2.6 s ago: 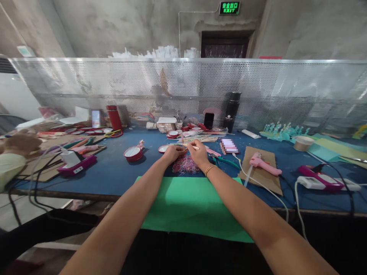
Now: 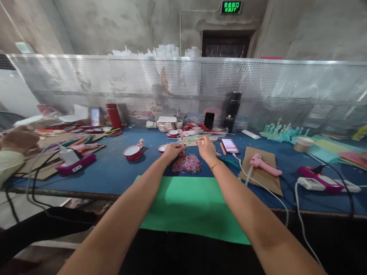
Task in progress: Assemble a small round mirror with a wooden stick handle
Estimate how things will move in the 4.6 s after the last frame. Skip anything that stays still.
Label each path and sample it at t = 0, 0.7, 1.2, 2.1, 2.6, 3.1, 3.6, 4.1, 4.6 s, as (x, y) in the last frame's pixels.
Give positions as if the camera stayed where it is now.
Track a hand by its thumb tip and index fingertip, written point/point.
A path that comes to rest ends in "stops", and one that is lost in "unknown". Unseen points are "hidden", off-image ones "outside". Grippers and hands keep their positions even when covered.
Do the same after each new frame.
thin pale wooden stick: (192, 142) (180, 142) (179, 141) (174, 138) (175, 137) (177, 137) (177, 137) (178, 139) (179, 140)
left hand: (187, 148)/(186, 151) (183, 144)/(183, 145) (186, 142)/(183, 145) (181, 138)/(178, 143) (181, 138)/(181, 144) (182, 138)/(180, 144) (179, 139)/(181, 143) (181, 141)/(182, 144) (181, 141)/(182, 144)
right hand: (200, 142)/(199, 140) (203, 147)/(204, 144) (191, 145)/(189, 141) (193, 138)/(193, 140) (189, 140)/(190, 141) (190, 140)/(192, 143) (205, 144)/(202, 142) (222, 150)/(221, 148) (216, 149)/(221, 150)

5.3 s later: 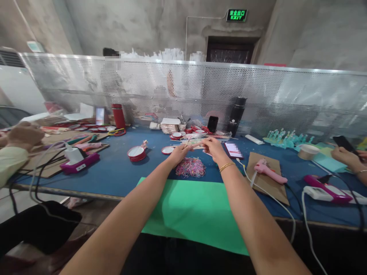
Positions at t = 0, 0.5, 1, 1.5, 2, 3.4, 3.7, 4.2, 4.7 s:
thin pale wooden stick: (195, 144) (195, 143) (190, 139) (195, 140) (206, 140) (196, 148) stops
left hand: (192, 146)/(193, 151) (195, 146)/(192, 152) (194, 142)/(192, 145) (189, 143)/(193, 146) (189, 149)/(187, 154) (195, 155)/(187, 158) stops
right hand: (201, 140)/(203, 142) (225, 131)/(219, 136) (192, 145)/(193, 138) (199, 143)/(200, 140) (202, 138)/(201, 139) (195, 148)/(196, 150) stops

